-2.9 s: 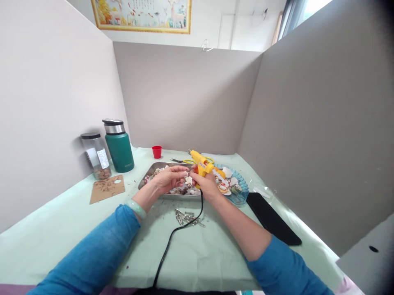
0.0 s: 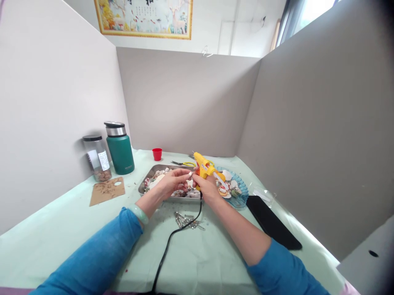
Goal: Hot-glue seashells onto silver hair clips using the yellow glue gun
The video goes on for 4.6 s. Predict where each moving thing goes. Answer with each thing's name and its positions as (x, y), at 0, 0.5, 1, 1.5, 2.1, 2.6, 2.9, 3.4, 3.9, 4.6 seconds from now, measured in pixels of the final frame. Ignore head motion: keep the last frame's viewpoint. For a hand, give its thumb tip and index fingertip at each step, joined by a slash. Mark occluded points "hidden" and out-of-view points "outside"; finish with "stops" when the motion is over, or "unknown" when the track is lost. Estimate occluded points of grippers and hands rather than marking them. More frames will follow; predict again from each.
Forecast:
yellow hot glue gun: (204, 167) (204, 167) (204, 167) (206, 166) (206, 166) (203, 167) (196, 170) (193, 172) stops
silver hair clip with white shell: (191, 182) (191, 181) (192, 181) (191, 181) (192, 182) (183, 167) (176, 164) stops
left hand: (191, 177)/(191, 174) (192, 179)/(192, 174) (194, 180)/(192, 175) (192, 177)/(191, 175) (194, 178)/(189, 178) (183, 168)/(181, 168) (175, 166)/(174, 165) stops
right hand: (193, 174)/(195, 169) (192, 174)/(195, 169) (192, 174)/(195, 170) (194, 173)/(197, 169) (194, 174)/(197, 169) (192, 173)/(193, 171) (187, 177)/(188, 178) (185, 180)/(185, 181) stops

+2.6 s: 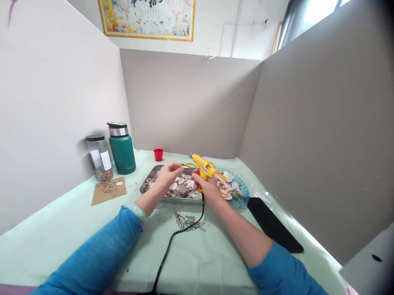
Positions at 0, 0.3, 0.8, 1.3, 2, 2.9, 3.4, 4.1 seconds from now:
yellow hot glue gun: (204, 168) (198, 171) stops
silver hair clip with white shell: (184, 168) (178, 164) stops
left hand: (185, 169)/(182, 169) (177, 166)/(176, 166) stops
right hand: (193, 174)/(195, 172) (189, 178)/(189, 179) (186, 181)/(186, 182) stops

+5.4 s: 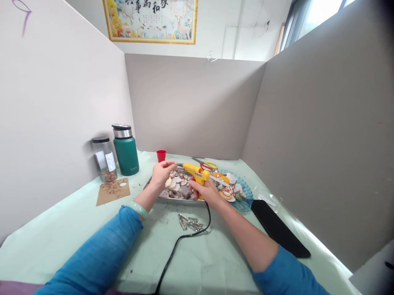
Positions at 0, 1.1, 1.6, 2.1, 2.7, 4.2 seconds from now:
yellow hot glue gun: (198, 174) (197, 174) (198, 174) (199, 174) (205, 171) (211, 169)
silver hair clip with white shell: (177, 165) (178, 165) (178, 165) (178, 165) (184, 168) (198, 177)
left hand: (179, 165)/(175, 165) (179, 166)/(177, 165) (179, 165)/(176, 165) (179, 165)/(176, 164) (185, 169)/(182, 169) (181, 184)/(182, 173)
right hand: (189, 181)/(190, 182) (188, 183)/(189, 183) (188, 182)/(189, 182) (189, 182)/(189, 183) (195, 175)/(196, 177) (199, 175)/(201, 172)

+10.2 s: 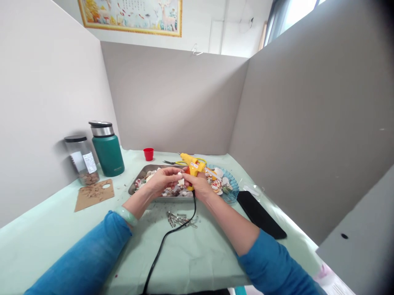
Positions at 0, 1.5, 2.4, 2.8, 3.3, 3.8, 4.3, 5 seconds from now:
yellow hot glue gun: (194, 165) (195, 165) (195, 165) (195, 166) (193, 166) (194, 166) (190, 167) (185, 171)
silver hair clip with white shell: (181, 180) (181, 180) (181, 180) (182, 180) (181, 180) (182, 178) (170, 166) (166, 164)
left hand: (183, 177)/(183, 174) (181, 176)/(185, 170) (183, 176)/(182, 174) (181, 174)/(183, 171) (183, 176)/(182, 174) (183, 176)/(182, 175) (170, 167)/(167, 167) (167, 165)/(165, 164)
right hand: (183, 174)/(184, 172) (183, 173)/(185, 175) (183, 173)/(185, 171) (183, 174)/(185, 172) (182, 175)/(183, 173) (182, 175)/(184, 172) (180, 173)/(182, 174) (176, 179)/(177, 179)

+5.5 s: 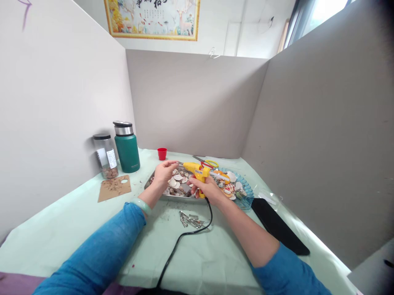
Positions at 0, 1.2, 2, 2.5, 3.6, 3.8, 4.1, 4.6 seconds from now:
yellow hot glue gun: (198, 171) (199, 172) (198, 172) (198, 172) (199, 172) (199, 172) (207, 168) (205, 167)
silver hair clip with white shell: (179, 163) (179, 163) (179, 164) (179, 164) (178, 164) (179, 164) (186, 165) (194, 179)
left hand: (181, 164)/(178, 163) (181, 164)/(177, 163) (182, 165)/(179, 164) (182, 165)/(179, 165) (180, 163)/(177, 163) (181, 163)/(178, 164) (185, 166)/(182, 166) (194, 177)/(192, 176)
right hand: (190, 179)/(190, 179) (189, 179)/(190, 179) (189, 179)/(189, 181) (189, 179)/(189, 180) (189, 179)/(190, 180) (189, 178)/(190, 179) (196, 172)/(196, 174) (195, 178)/(196, 174)

